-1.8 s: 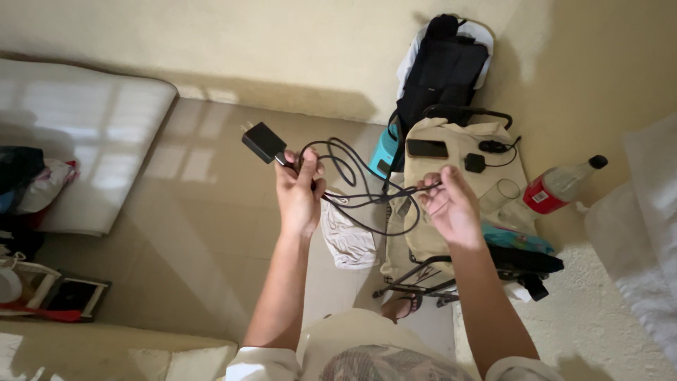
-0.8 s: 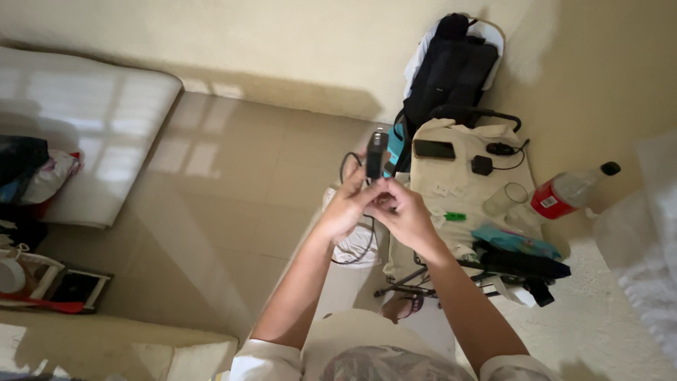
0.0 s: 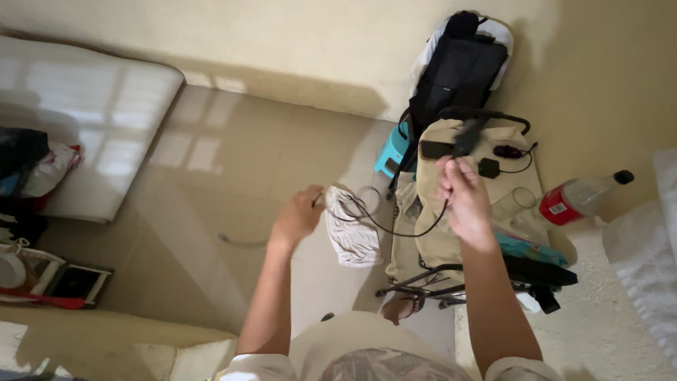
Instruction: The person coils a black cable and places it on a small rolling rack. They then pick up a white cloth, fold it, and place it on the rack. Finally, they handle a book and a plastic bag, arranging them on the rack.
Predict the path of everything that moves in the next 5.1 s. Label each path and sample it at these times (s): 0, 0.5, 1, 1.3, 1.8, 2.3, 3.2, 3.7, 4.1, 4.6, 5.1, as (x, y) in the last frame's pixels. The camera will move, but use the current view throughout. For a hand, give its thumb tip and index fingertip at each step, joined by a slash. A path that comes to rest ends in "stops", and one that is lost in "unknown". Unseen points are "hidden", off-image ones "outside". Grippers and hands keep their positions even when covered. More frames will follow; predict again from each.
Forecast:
black charger with long cable: (444, 175) (384, 194) (381, 202) (381, 209) (384, 213) (354, 225) (377, 224) (352, 173) (322, 147) (368, 213) (366, 191)
left hand: (325, 203)/(323, 186) (393, 209)/(391, 179) (386, 216)/(383, 207) (392, 220)/(387, 207) (376, 227)/(387, 218) (350, 179)/(367, 185) (380, 193)/(396, 205) (325, 136)/(340, 123) (331, 147)/(321, 120) (376, 195)/(374, 209) (358, 164)/(368, 166)
right hand: (451, 163)/(442, 168) (411, 184)/(404, 197) (413, 200)/(412, 197) (406, 202)/(408, 202) (437, 202)/(433, 193) (455, 185)/(456, 176) (439, 204)/(437, 198) (420, 232)/(414, 222) (438, 217)/(434, 223) (485, 176)/(482, 166) (392, 226)/(396, 236)

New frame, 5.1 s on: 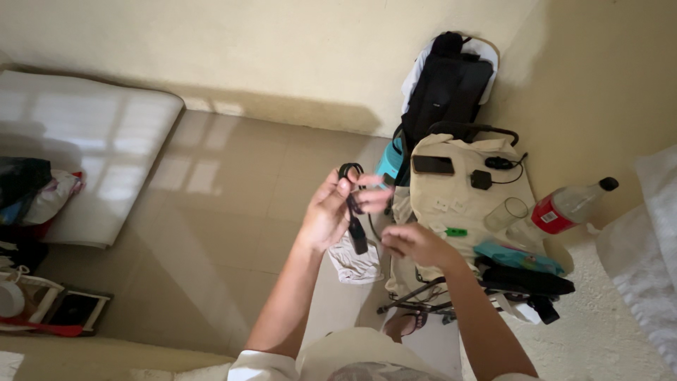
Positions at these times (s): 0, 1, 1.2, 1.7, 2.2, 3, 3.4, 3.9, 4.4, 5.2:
black charger with long cable: (354, 206) (367, 200) (384, 208) (359, 207) (374, 225) (391, 229) (391, 234) (388, 213) (388, 209) (383, 200)
left hand: (343, 180)/(354, 182) (373, 190)/(381, 163) (379, 211)/(391, 195) (361, 189)/(374, 183) (367, 205)/(374, 219) (391, 213)/(395, 227) (377, 205)/(383, 220) (379, 193)/(386, 207) (382, 192)/(386, 200) (376, 186)/(374, 184)
right hand: (384, 240)/(388, 249) (378, 254)/(375, 246) (400, 230)/(397, 224) (374, 233)/(370, 224) (419, 195)/(415, 188) (414, 206)/(412, 198) (410, 201)/(403, 194) (398, 219)/(393, 208) (404, 221)/(398, 188) (405, 212)/(398, 200)

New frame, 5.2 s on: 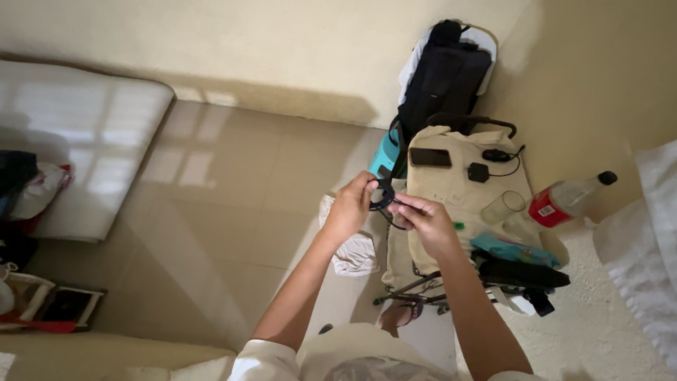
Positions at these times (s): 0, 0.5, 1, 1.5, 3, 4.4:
black charger with long cable: (381, 197) (389, 194) (399, 182) (402, 190) (433, 188) (428, 188)
left hand: (374, 183)/(372, 180) (381, 175)/(380, 175) (388, 181)/(395, 181) (398, 191)/(404, 187) (410, 191)/(416, 193) (394, 192)/(403, 183)
right hand: (403, 209)/(396, 197) (390, 218)/(390, 218) (400, 211)/(394, 202) (409, 205)/(395, 204) (441, 204)/(422, 182) (438, 190)/(422, 184)

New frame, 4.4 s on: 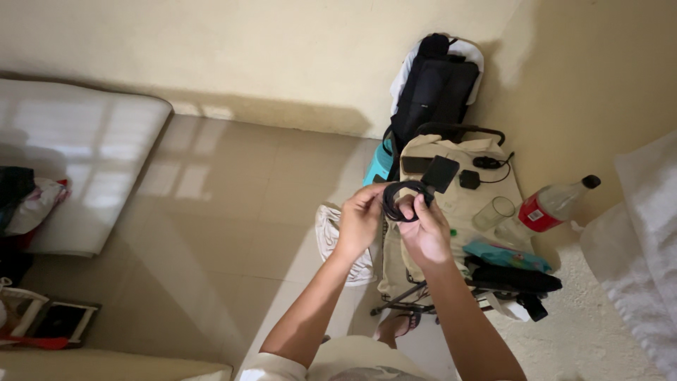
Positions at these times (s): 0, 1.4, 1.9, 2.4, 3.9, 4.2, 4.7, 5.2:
black charger with long cable: (416, 194) (399, 195) (402, 209) (432, 223) (471, 178) stops
plastic bottle with red label: (553, 205) (553, 205) (553, 205) (553, 205) (553, 205) (548, 201) (536, 192) (526, 157)
clear drinking glass: (493, 214) (493, 214) (493, 214) (493, 214) (493, 214) (493, 214) (481, 208) (472, 189)
left hand: (380, 197)/(389, 188) (378, 206)/(375, 192) (383, 212)/(378, 199) (420, 217)/(421, 212) (468, 196)/(466, 188) (499, 237)/(502, 201) (484, 222)/(483, 198) (475, 200)/(473, 177)
right hand: (422, 195)/(407, 189) (393, 207)/(386, 202) (405, 212)/(399, 211) (437, 227)/(433, 225) (550, 198)/(558, 192) (565, 187)/(580, 180) (551, 165)/(563, 159) (545, 131)/(559, 125)

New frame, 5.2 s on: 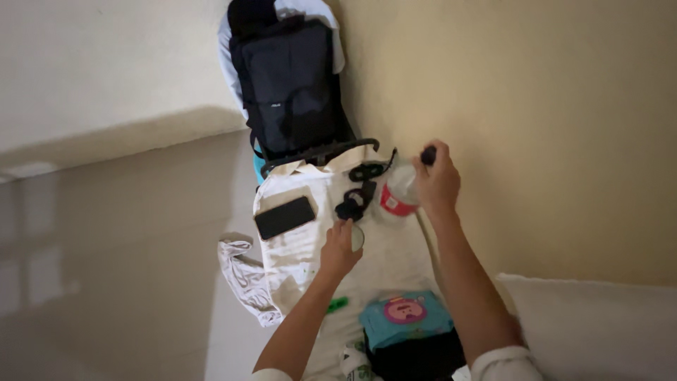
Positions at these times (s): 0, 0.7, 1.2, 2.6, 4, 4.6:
black charger with long cable: (352, 204) (331, 181) stops
square black adapter with bundled cord: (367, 182) (350, 202) (329, 200) stops
plastic bottle with red label: (402, 190) (399, 169) stops
clear drinking glass: (352, 238) (370, 221) (364, 195) stops
small white packet: hidden hidden hidden (299, 285) (286, 344) hidden
small white packet: hidden hidden hidden (327, 276) (302, 354) (306, 347)
left hand: (360, 251)/(350, 219) (377, 235)/(368, 205) (370, 206)/(365, 178) (299, 287)/(294, 285) (297, 343)/(294, 335) (297, 310)/(314, 298)
right hand: (413, 157)/(429, 145) (413, 152)/(431, 137) (412, 152)/(429, 144) (332, 275)/(335, 271) (304, 351)/(314, 342) (305, 346)/(317, 350)

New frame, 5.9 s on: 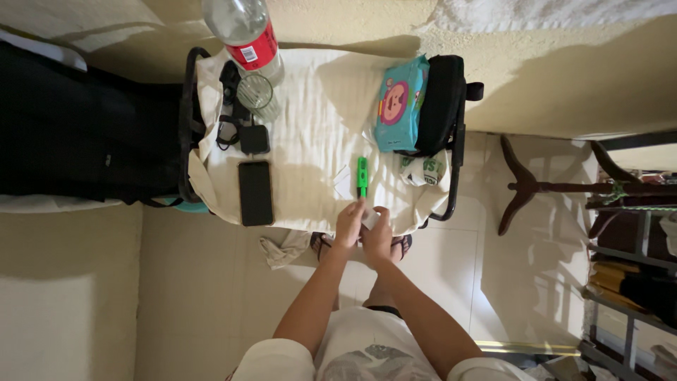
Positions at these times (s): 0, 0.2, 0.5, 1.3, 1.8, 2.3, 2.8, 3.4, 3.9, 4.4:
green highlighter: (362, 177) (362, 177) (362, 177) (362, 177) (362, 177) (370, 183) (378, 192) (379, 195) (377, 196) (363, 189)
small white packet: (366, 218) (355, 219) (335, 209) (330, 215) hidden hidden hidden hidden hidden hidden
small white packet: (371, 219) (357, 221) (337, 212) (332, 217) hidden hidden hidden hidden hidden hidden
white paper slip: (344, 182) (344, 182) (344, 182) (344, 182) (344, 182) (345, 184) (341, 171) (346, 154) (369, 135) (337, 167)
left hand: (362, 200)/(366, 211) (358, 200)/(353, 206) (331, 195)/(329, 186) (323, 195)/(334, 205) (330, 188)/(324, 173) (349, 186)/(340, 181) (335, 172)/(332, 172) (350, 155)/(341, 156) (367, 133)/(362, 140) (331, 167)/(319, 162)
right hand: (361, 227)/(374, 213) (357, 225)/(357, 209) (336, 226)/(335, 210) (335, 234)/(328, 225) (357, 204)/(351, 193) (363, 203)/(365, 198) (376, 212)/(372, 208) (379, 214)/(375, 212) (377, 217)/(373, 216) (368, 208)/(364, 204)

